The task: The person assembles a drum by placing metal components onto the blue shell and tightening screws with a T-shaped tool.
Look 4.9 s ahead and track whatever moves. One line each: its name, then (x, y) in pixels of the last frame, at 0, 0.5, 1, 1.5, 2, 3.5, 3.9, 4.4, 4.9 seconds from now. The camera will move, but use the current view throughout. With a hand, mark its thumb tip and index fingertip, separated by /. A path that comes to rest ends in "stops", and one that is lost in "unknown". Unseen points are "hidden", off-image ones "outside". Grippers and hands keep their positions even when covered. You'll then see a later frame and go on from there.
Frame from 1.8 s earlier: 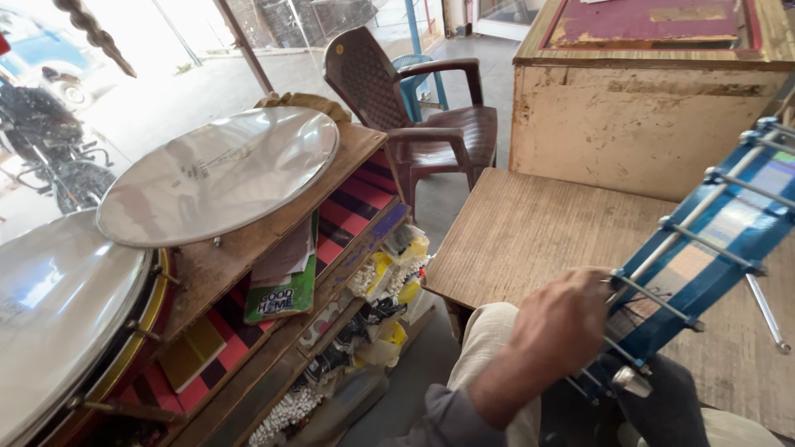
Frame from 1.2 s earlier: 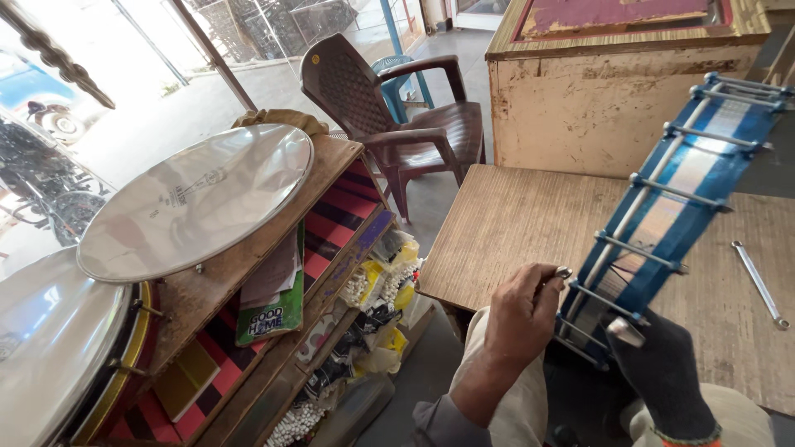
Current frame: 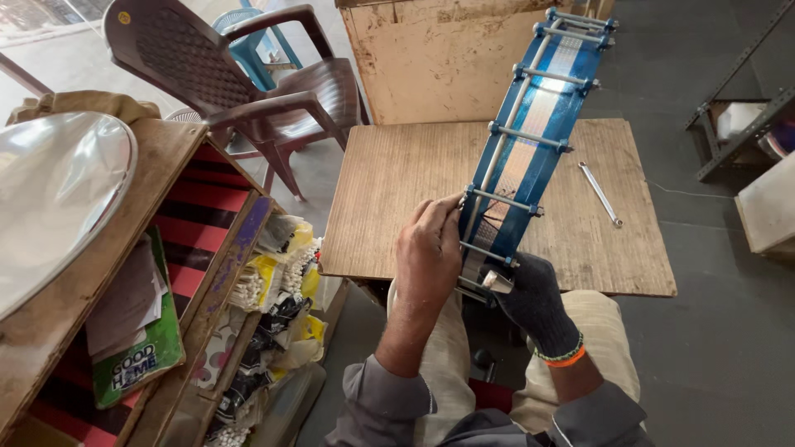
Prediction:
blue drum with metal tension rods: (532, 149) (532, 145) (539, 136) (568, 125) (583, 145) (527, 132) (528, 125) stops
large offset ring wrench: (499, 282) (497, 276) (483, 262) (476, 251) (475, 260) (597, 189) (598, 220) (608, 159) (576, 181)
left hand: (452, 212)/(460, 195) (451, 201)/(455, 185) (451, 189)/(453, 184) (468, 174)/(467, 165) (484, 174)/(486, 160) (513, 205)/(453, 155) stops
right hand: (483, 271)/(487, 268) (484, 267)/(487, 268) (480, 258)/(476, 244) (478, 255)/(481, 249) (482, 263)/(493, 259) (614, 213)/(606, 200) (617, 225)/(609, 205) (609, 146)/(610, 129) (576, 187)/(570, 176)

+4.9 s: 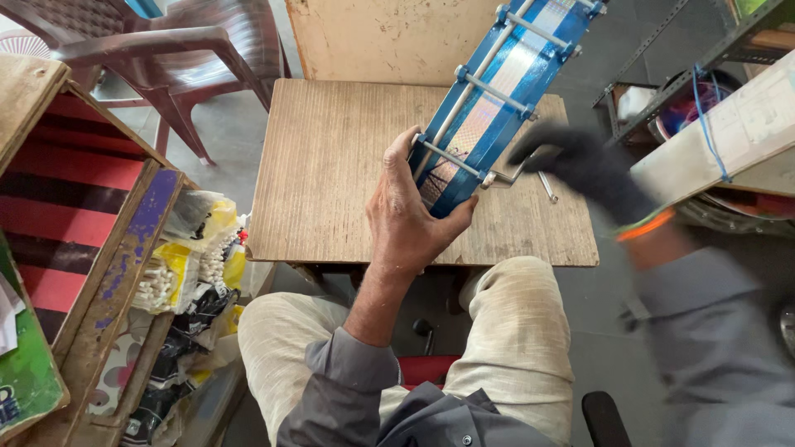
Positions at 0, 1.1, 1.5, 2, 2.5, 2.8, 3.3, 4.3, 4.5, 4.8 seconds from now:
large offset ring wrench: (527, 164) (614, 165) (603, 111) (499, 197) (554, 210) (607, 178) (576, 145) (528, 193) (559, 210) (601, 172)
right hand: (527, 171)/(521, 159) (571, 175)/(568, 160) (560, 152)/(560, 137) (495, 208)/(479, 215) (550, 218)/(559, 202) (571, 183)/(567, 169) (569, 144)/(604, 134) (529, 202)/(505, 227) (551, 211)/(570, 208) (576, 177)/(621, 166)

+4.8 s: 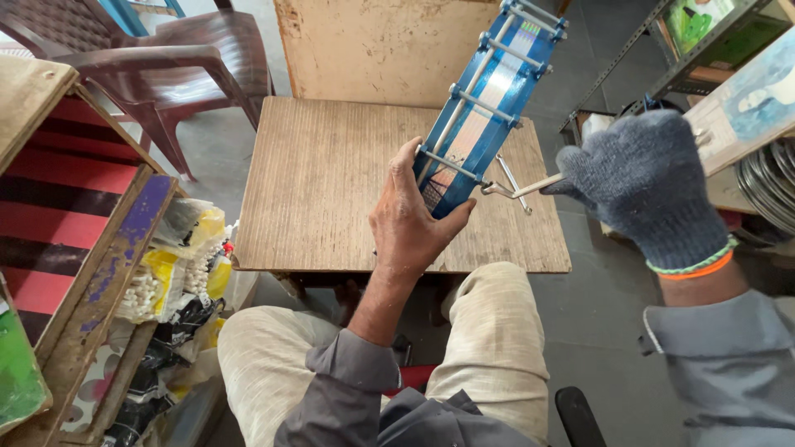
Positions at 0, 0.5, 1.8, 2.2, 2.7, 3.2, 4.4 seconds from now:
blue drum with metal tension rods: (484, 109) (485, 109) (467, 87) (470, 101) (506, 116) (503, 113) (487, 104)
large offset ring wrench: (571, 174) (568, 121) (473, 206) (484, 209) (483, 201) (484, 194) (486, 223)
left hand: (470, 204)/(413, 138) (470, 206)/(413, 140) (454, 199)/(392, 139) (465, 207)/(400, 144) (487, 207)/(418, 142) (483, 198)/(416, 134) (485, 201)/(416, 136)
right hand: (551, 178)/(588, 169) (561, 121)/(574, 125) (471, 225)/(453, 247) (483, 216)/(452, 244) (494, 214)/(457, 247) (491, 207)/(453, 239) (493, 222)/(469, 272)

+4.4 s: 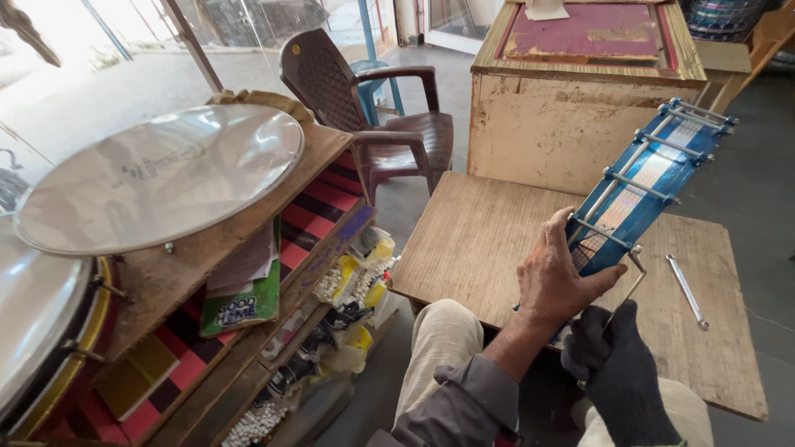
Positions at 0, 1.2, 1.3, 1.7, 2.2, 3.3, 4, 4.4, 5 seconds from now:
blue drum with metal tension rods: (636, 192) (638, 207) (638, 206) (638, 211) (636, 207) (631, 205) (634, 206) (634, 206) (635, 217)
large offset ring wrench: (625, 298) (721, 259) (719, 249) (722, 253) (652, 299) (727, 253) (734, 243) (669, 290) (640, 317)
left hand: (622, 271)/(568, 208) (613, 286)/(566, 223) (613, 285)/(566, 222) (610, 286)/(564, 223) (614, 283)/(565, 221) (613, 282)/(564, 221) (610, 284)/(563, 222) (610, 283)/(562, 221) (596, 274)/(571, 232)
right hand: (633, 300)/(599, 337) (734, 250)/(776, 237) (729, 239)/(775, 230) (739, 238)/(769, 226) (654, 285)/(639, 272) (724, 245)/(767, 229) (738, 218)/(779, 197) (658, 256)/(655, 251) (645, 326)/(601, 342)

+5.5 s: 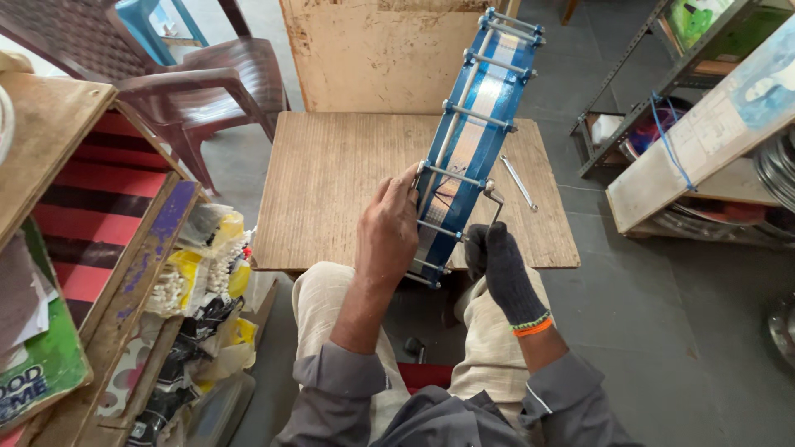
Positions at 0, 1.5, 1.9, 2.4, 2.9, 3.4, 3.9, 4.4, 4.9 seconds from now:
blue drum with metal tension rods: (475, 139) (467, 127) (464, 129) (469, 130) (468, 129) (464, 123) (472, 127) (469, 121) (464, 117)
large offset ring wrench: (496, 217) (499, 190) (494, 194) (493, 196) (476, 195) (533, 174) (557, 178) (519, 158) (502, 180)
left hand: (405, 194)/(411, 165) (400, 158)/(406, 144) (392, 170)/(395, 155) (401, 175)/(401, 162) (407, 176)/(403, 155) (418, 173)/(403, 141) (421, 175)/(407, 145) (421, 177)/(408, 148) (414, 175)/(401, 147)
right hand: (501, 224)/(477, 260) (453, 197)/(447, 205) (449, 203)/(443, 209) (447, 206)/(444, 213) (445, 211)/(441, 214) (533, 197)/(507, 196) (589, 153)/(582, 148) (553, 120)/(547, 98) (503, 181)/(504, 175)

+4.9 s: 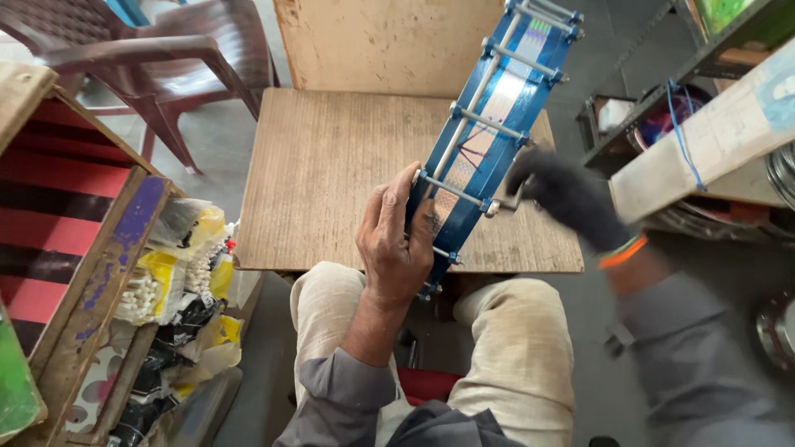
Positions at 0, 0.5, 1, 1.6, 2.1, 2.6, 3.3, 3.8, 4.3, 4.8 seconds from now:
blue drum with metal tension rods: (489, 137) (494, 144) (495, 141) (487, 140) (487, 135) (504, 143) (494, 140) (487, 144) (486, 145) (486, 136)
large offset ring wrench: (519, 195) (510, 246) (593, 214) (577, 172) (516, 205) (548, 238) (601, 194) (604, 188) (589, 182) (574, 153)
left hand: (426, 201)/(412, 168) (435, 201)/(420, 169) (434, 202)/(418, 168) (434, 204)/(418, 171) (431, 197)/(417, 164) (440, 209)/(428, 173) (436, 202)/(419, 168) stops
right hand: (522, 197)/(522, 189) (516, 259)/(490, 293) (594, 205)/(621, 183) (582, 140)/(610, 113) (503, 190)/(498, 181) (536, 262)/(507, 301) (624, 166)/(656, 168) (632, 163)/(668, 159) (592, 135)/(624, 101) (560, 143)/(599, 95)

